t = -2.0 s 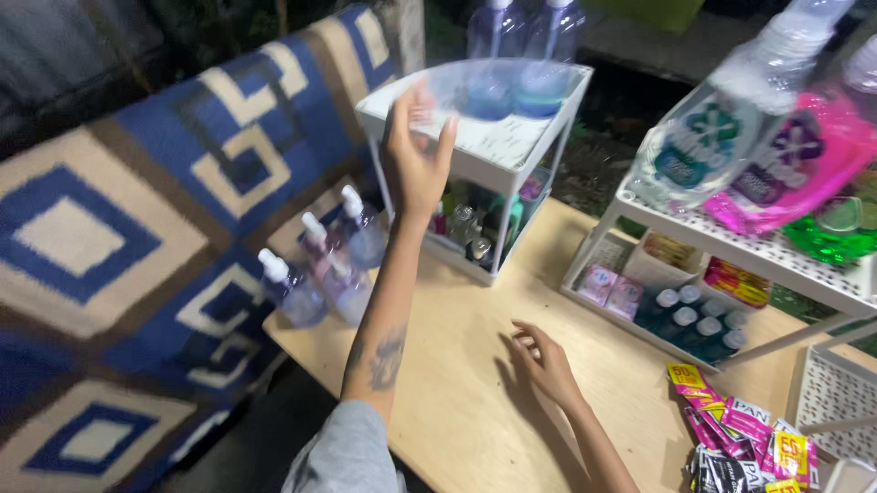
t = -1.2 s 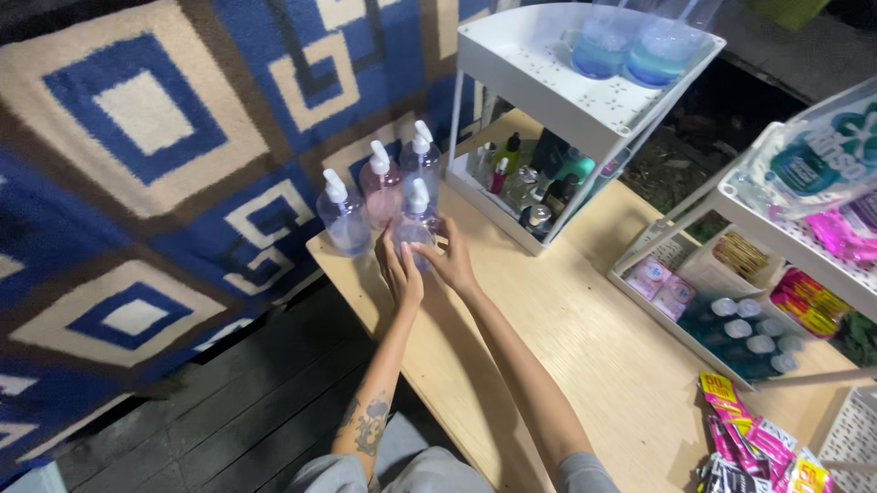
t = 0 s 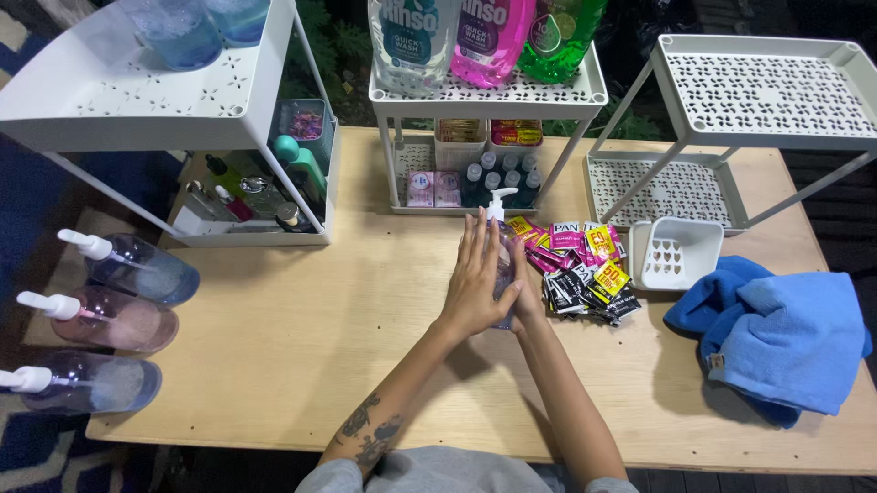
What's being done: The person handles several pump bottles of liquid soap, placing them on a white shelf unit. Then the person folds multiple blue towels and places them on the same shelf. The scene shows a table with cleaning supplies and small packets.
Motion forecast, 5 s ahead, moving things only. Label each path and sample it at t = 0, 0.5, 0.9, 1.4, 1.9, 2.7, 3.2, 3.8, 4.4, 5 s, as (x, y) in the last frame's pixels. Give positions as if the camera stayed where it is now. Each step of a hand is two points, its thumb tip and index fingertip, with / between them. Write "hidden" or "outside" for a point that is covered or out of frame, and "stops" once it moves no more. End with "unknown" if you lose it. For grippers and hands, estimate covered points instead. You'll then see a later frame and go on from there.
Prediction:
clear purple pump bottle: (503, 267) (507, 249) (491, 256) (460, 253) (490, 265) (475, 254) (465, 250) (491, 254) (505, 258) (479, 253)
left hand: (520, 282)/(490, 216) (519, 289)/(530, 260) (503, 243)/(469, 201) (439, 225)/(448, 216) (475, 242)/(472, 208) (483, 247)/(446, 211) (450, 232)/(454, 223) (484, 258)/(459, 215) (479, 286)/(490, 264) (467, 242)/(471, 230)
right hand: (522, 242)/(493, 230) (544, 226)/(496, 228) (509, 249)/(522, 217) (470, 303)/(461, 278) (514, 248)/(492, 237) (496, 241)/(503, 212) (469, 294)/(484, 256) (495, 235)/(507, 205) (533, 227)/(517, 212) (478, 255)/(504, 206)

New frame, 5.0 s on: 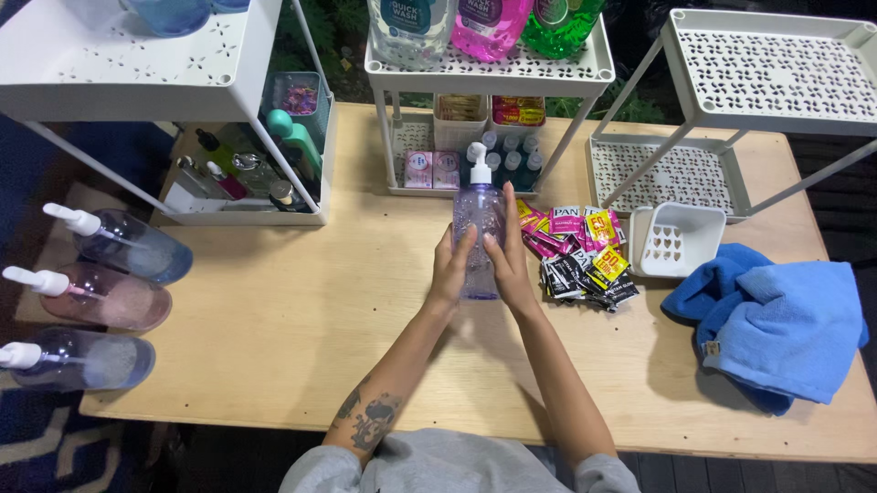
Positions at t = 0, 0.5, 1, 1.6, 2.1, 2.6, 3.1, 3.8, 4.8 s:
clear purple pump bottle: (480, 236) (402, 196) (144, 95) outside outside (91, 10) stops
clear purple pump bottle: (88, 360) (88, 360) (88, 360) (88, 360) (88, 360) (88, 360) (88, 360) (83, 353) (493, 244)
left hand: (467, 225)/(472, 212) (403, 199)/(386, 178) (202, 124)/(89, 72) outside outside outside (91, 314)/(37, 323) (105, 331)/(24, 368) (482, 233)/(467, 193)
right hand: (479, 238)/(506, 187) (455, 282)/(451, 256) (446, 265)/(435, 260) (425, 267)/(414, 259) (420, 269)/(409, 262) (406, 272)/(397, 266) (232, 280)/(224, 277) (171, 333)/(144, 316) (518, 222)/(507, 201)

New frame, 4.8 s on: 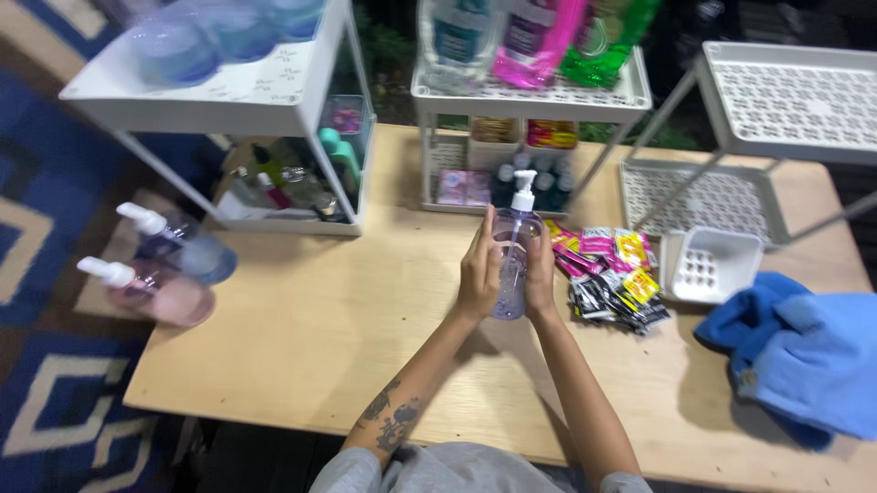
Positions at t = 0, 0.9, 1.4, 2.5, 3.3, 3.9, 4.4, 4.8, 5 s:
clear purple pump bottle: (511, 257) (526, 265) (498, 266) (515, 255) (494, 242) (320, 198) outside outside (48, 11)
left hand: (501, 245)/(487, 207) (553, 256)/(532, 205) (490, 230)/(494, 224) (523, 264)/(499, 229) (478, 242)/(478, 224) (311, 221)/(272, 166) (46, 5)/outside outside (83, 13)/outside
right hand: (536, 236)/(526, 216) (555, 245)/(534, 232) (495, 260)/(512, 215) (551, 243)/(550, 209) (485, 269)/(510, 225) (469, 309)/(454, 285) (447, 296)/(430, 290) (442, 291)/(423, 286) (437, 294)/(419, 288)

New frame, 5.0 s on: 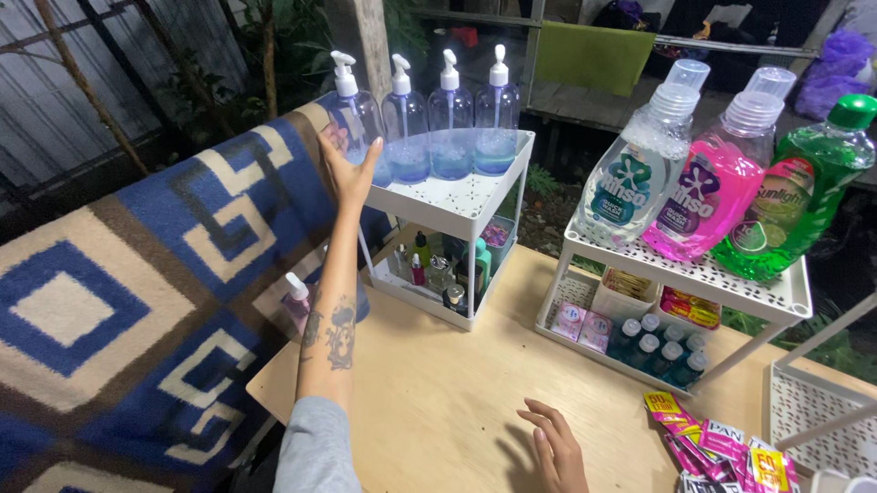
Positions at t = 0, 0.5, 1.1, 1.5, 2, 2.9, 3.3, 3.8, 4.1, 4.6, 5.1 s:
clear purple pump bottle: (359, 134) (366, 144) (375, 174) stops
clear blue-violet pump bottle: (356, 296) (356, 296) (356, 296) (337, 287) (364, 304) (690, 430) (655, 411) (650, 415) (646, 416) (658, 414) (635, 401)
clear pink pump bottle: (299, 307) (299, 307) (299, 307) (304, 312) (302, 319) (332, 327) stops
left hand: (379, 140)/(334, 123) (382, 161)/(344, 133) (295, 278)/(256, 268) (325, 310)/(275, 300) (323, 318)/(287, 315) (706, 490)/(679, 392) (638, 390)/(629, 353) (605, 375)/(629, 366) (623, 377)/(627, 358) (675, 452)/(650, 373) (637, 417)/(617, 347)
right hand: (539, 428)/(522, 413) (528, 431)/(511, 418) (434, 363)/(427, 355) (333, 293)/(354, 256) (364, 314)/(385, 273) (722, 415)/(694, 388) (634, 425)/(688, 392) (653, 429)/(679, 390) (654, 419)/(661, 389) (675, 415)/(655, 382) (673, 407)/(649, 369)

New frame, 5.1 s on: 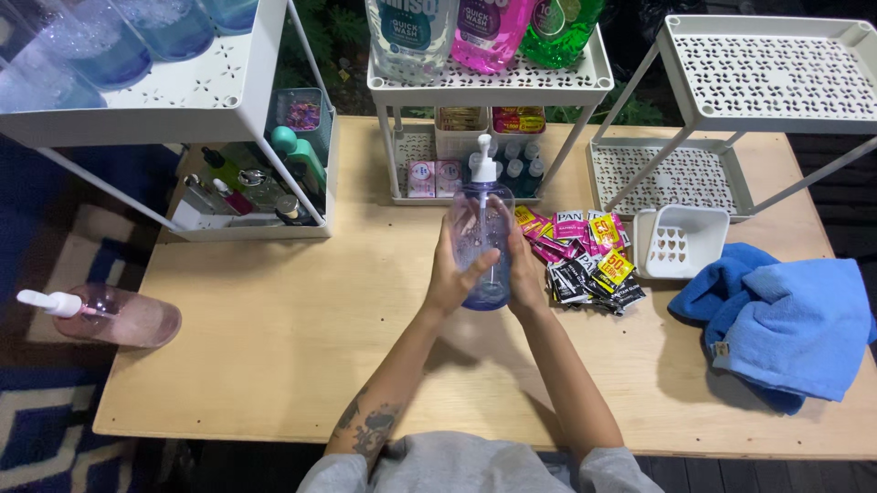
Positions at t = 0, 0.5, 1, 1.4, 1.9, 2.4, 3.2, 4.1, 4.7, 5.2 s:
clear blue-violet pump bottle: (484, 242) (466, 226) (496, 248) (496, 254) (493, 250) (469, 235) (453, 223) (510, 234) (475, 237) (489, 247)
left hand: (493, 253)/(460, 194) (466, 223)/(455, 196) (490, 246)/(463, 205) (465, 221)/(465, 189) (496, 247)/(460, 210) (449, 218)/(438, 194) (424, 211)/(421, 182) (537, 297)/(541, 262) (477, 221)/(456, 190) (482, 230)/(462, 192)
right hand: (521, 228)/(497, 201) (491, 261)/(500, 221) (500, 229)/(522, 190) (512, 231)/(520, 190) (515, 227)/(516, 197) (464, 311)/(457, 279) (481, 296)/(459, 286) (544, 210)/(511, 211) (483, 264)/(503, 220) (513, 225)/(517, 191)

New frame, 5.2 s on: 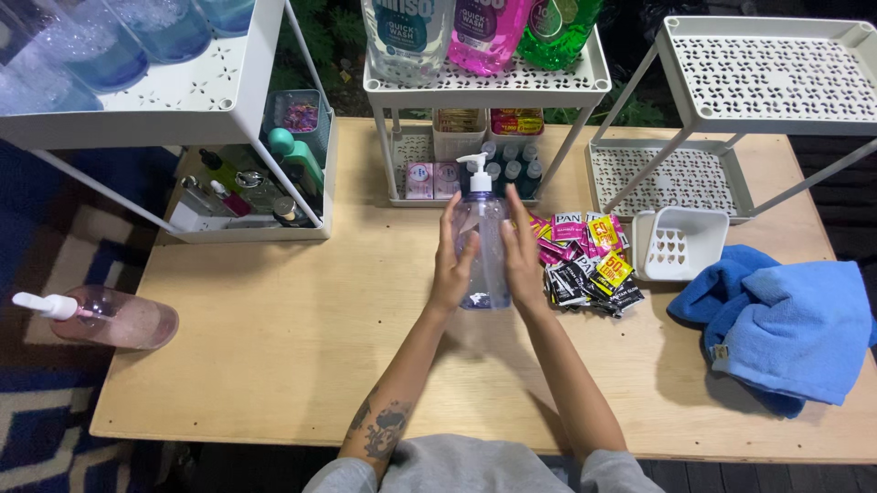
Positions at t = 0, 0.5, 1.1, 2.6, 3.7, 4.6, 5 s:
clear blue-violet pump bottle: (482, 246) (461, 236) (416, 194) outside (218, 26) stops
clear pink pump bottle: (115, 318) (115, 318) (115, 318) (115, 318) (115, 318) (319, 257) (488, 246)
left hand: (475, 229)/(455, 190) (468, 225)/(434, 193) (426, 217)/(385, 139) outside (42, 345)/outside (329, 252)/(295, 218) (488, 231)/(461, 187)
right hand: (506, 224)/(510, 190) (477, 271)/(489, 235) (468, 262)/(448, 228) (435, 265)/(425, 249) (205, 293)/(199, 285) (331, 250)/(323, 204) (508, 233)/(507, 210)

